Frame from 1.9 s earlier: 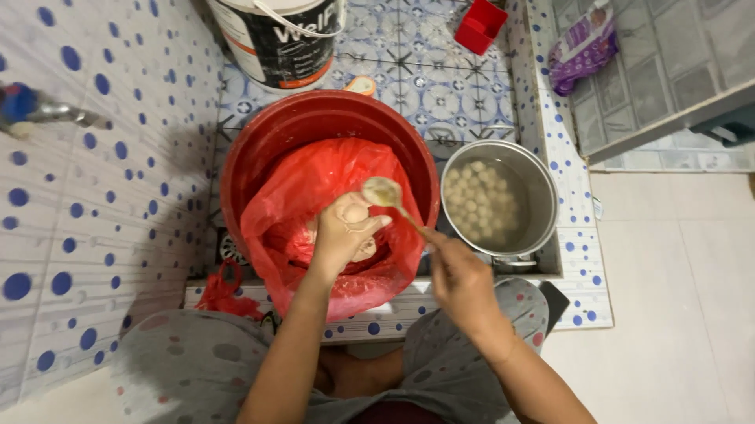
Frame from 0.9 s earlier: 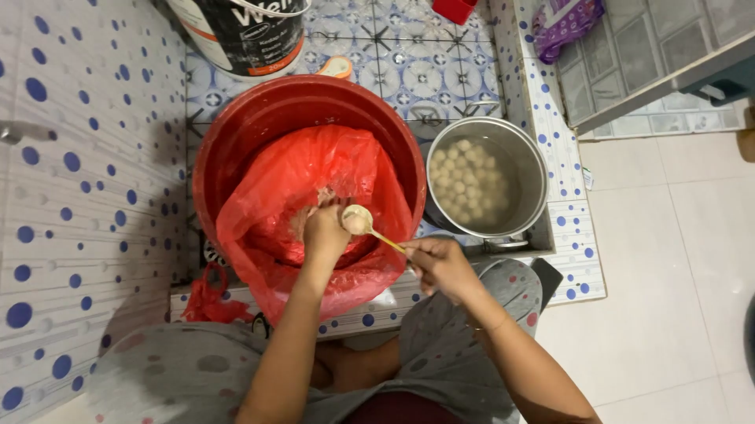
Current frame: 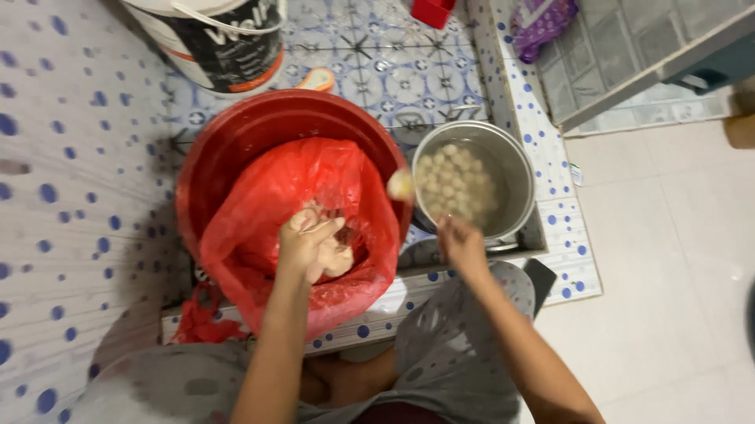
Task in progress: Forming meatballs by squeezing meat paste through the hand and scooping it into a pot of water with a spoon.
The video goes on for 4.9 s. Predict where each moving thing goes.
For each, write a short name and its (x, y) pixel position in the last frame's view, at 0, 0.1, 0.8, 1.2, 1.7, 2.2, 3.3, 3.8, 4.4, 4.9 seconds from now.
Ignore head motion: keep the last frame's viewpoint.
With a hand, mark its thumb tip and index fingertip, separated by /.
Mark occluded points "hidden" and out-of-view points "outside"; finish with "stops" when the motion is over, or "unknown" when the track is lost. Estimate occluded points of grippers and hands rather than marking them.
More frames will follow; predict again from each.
yellow spoon: (420, 206) (389, 235) (373, 274) (426, 249) (449, 231) stops
lump of meat paste: (327, 245) (327, 246) (333, 242) (299, 251) (302, 255) (304, 253) (300, 266) stops
left hand: (344, 217)/(316, 230) (340, 213)/(312, 228) (372, 247)/(363, 236) (308, 226)/(296, 232) (286, 221)/(287, 240) (322, 232)/(311, 223) (320, 245)/(308, 251) (324, 246)/(312, 231) (304, 238)/(309, 244) (324, 248)/(313, 245)
right hand: (441, 223)/(434, 230) (414, 253)/(409, 259) (398, 288)/(388, 279) (446, 269)/(440, 260) (458, 257)/(453, 247) stops

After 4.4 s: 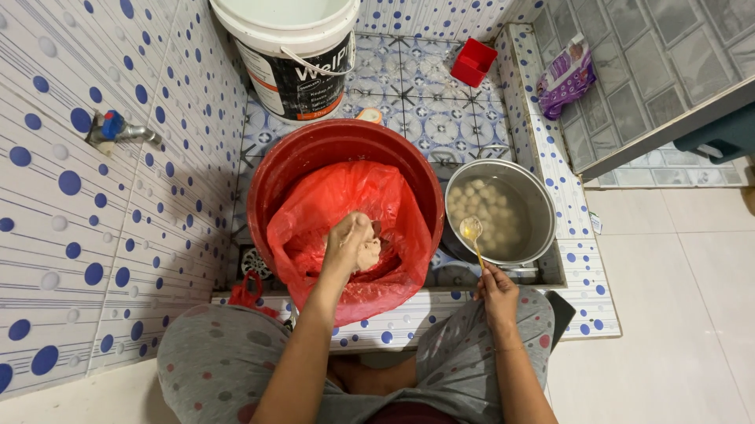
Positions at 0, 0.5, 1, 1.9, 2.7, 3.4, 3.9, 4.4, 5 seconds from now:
yellow spoon: (477, 247) (478, 249) (456, 228) (393, 235) (495, 216) (423, 253) (404, 262) (418, 276) (430, 267)
lump of meat paste: (366, 247) (365, 250) (369, 251) (375, 257) (362, 235) (372, 242) (370, 223) (353, 227) (363, 238)
pale meatball: hidden (356, 229) (358, 227) (362, 226) (480, 205) hidden hidden hidden hidden
left hand: (373, 221)/(374, 229) (384, 235)/(375, 232) (382, 222)/(382, 229) (390, 236)/(383, 238) (376, 240)/(371, 234) (386, 219)/(363, 229) (411, 236)/(400, 222) (368, 217)/(358, 218) (353, 210)/(366, 232)
right hand: (486, 270)/(483, 260) (487, 270)/(483, 261) (475, 257)/(470, 245) (417, 264)/(405, 249) (501, 226)/(498, 223) (443, 266)/(438, 270) (425, 280)/(416, 271) (439, 292)/(430, 285) (451, 288)/(445, 281)

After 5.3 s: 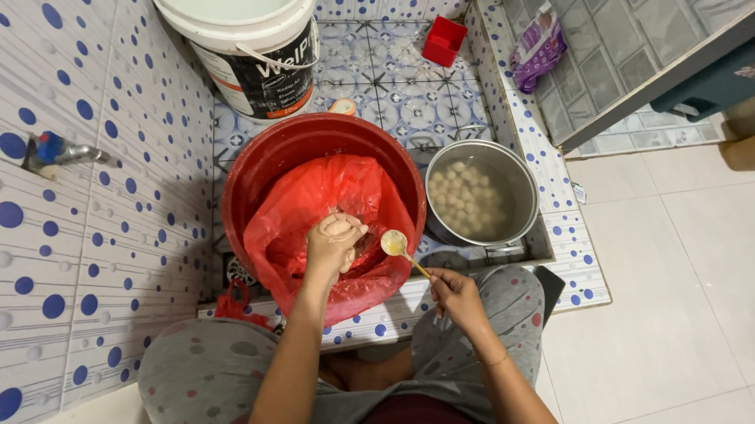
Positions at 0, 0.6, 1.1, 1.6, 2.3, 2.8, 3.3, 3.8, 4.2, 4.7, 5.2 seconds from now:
yellow spoon: (410, 259) (412, 259) (411, 259) (411, 259) (410, 258) (411, 258) (408, 234) (378, 232) (378, 247) (460, 207) (477, 184)
lump of meat paste: (342, 234) (345, 243) (346, 251) (346, 249) (348, 249) (348, 252) (348, 250) (356, 265) (350, 270) (349, 240) (349, 237)
pale meatball: hidden hidden hidden hidden hidden (340, 231) (344, 227) (344, 232) (354, 239) (443, 193) hidden
left hand: (364, 227)/(358, 224) (343, 215)/(353, 232) (366, 237)/(356, 237) (367, 226)/(362, 226) (358, 223)/(357, 228) (368, 235)/(357, 238) (376, 230)/(362, 221) (374, 236)/(361, 241) (360, 244)/(361, 245) (360, 235)/(360, 231) (361, 233)/(355, 240)
right hand: (434, 278)/(427, 271) (434, 278)/(427, 270) (434, 278)/(426, 271) (434, 278)/(425, 271) (434, 278)/(426, 271) (433, 278)/(426, 271) (434, 262)/(424, 250) (411, 262)/(398, 248) (400, 269)/(388, 258) (475, 224)/(470, 228) (486, 204)/(480, 199)

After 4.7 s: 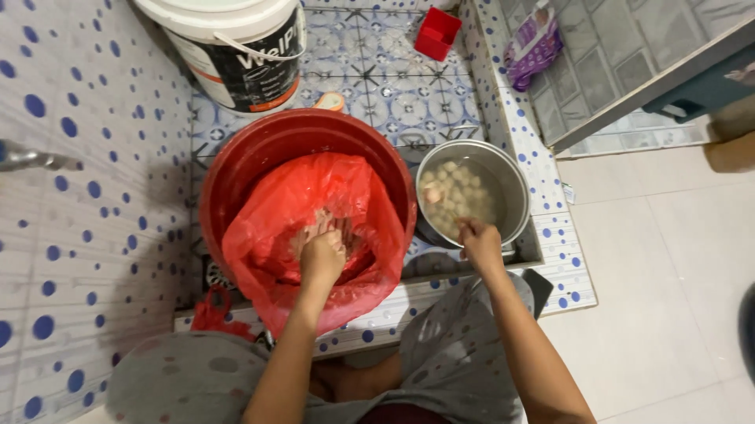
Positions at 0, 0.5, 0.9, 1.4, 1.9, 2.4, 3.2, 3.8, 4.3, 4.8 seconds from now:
yellow spoon: (449, 210) (467, 186) (371, 286) (390, 284) (407, 276) (401, 276) (399, 273) (399, 272) (399, 270) (388, 254)
lump of meat paste: (334, 245) (334, 240) (337, 258) (320, 243) (310, 243) (320, 247) (322, 249) (324, 250) (329, 257) (331, 254)
left hand: (345, 240)/(345, 235) (346, 236)/(340, 244) (326, 218)/(333, 235) (327, 234)/(325, 228) (327, 223)/(313, 235) (337, 233)/(330, 231) (344, 236)/(335, 234) (331, 230)/(333, 238) (348, 242)/(335, 245) (359, 246)/(346, 239)
right hand: (464, 227)/(459, 231) (476, 208)/(470, 202) (401, 296)/(389, 290) (414, 294)/(404, 287) (433, 296)/(424, 288) (426, 296)/(418, 287) (424, 294)/(416, 285) (426, 292)/(418, 283) (422, 289)/(411, 283) (413, 287)/(404, 265)

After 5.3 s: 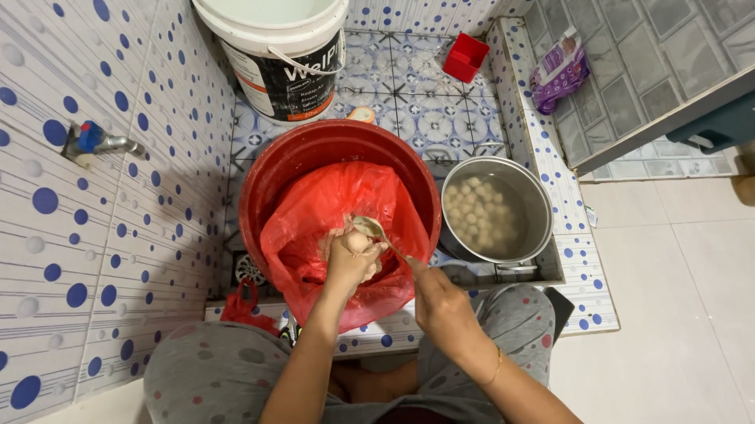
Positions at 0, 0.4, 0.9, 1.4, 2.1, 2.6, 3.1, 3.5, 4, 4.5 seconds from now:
yellow spoon: (390, 245) (396, 267) (485, 220) (482, 216) (406, 272) (408, 269) (426, 262) (427, 263) (405, 284) (378, 285)
lump of meat paste: (368, 265) (364, 257) (361, 250) (363, 247) (379, 246) (342, 246) (356, 258) (355, 255) (366, 268) (343, 267)
pale meatball: (356, 241) (373, 252) (472, 209) hidden hidden hidden hidden hidden hidden hidden
left hand: (385, 245)/(376, 242) (365, 253)/(367, 256) (368, 257)/(365, 257) (371, 245)/(364, 252) (405, 253)/(403, 247) (345, 225)/(339, 223) (370, 235)/(358, 245) (382, 244)/(372, 239) (378, 248)/(371, 248) (346, 255)/(351, 255)
right hand: (422, 282)/(409, 258) (420, 284)/(409, 278) (494, 235)/(489, 230) (494, 238)/(488, 236) (428, 279)/(417, 274) (438, 286)/(426, 277) (450, 286)/(442, 276) (448, 287)/(440, 277) (429, 306)/(425, 283) (576, 346)/(576, 325)

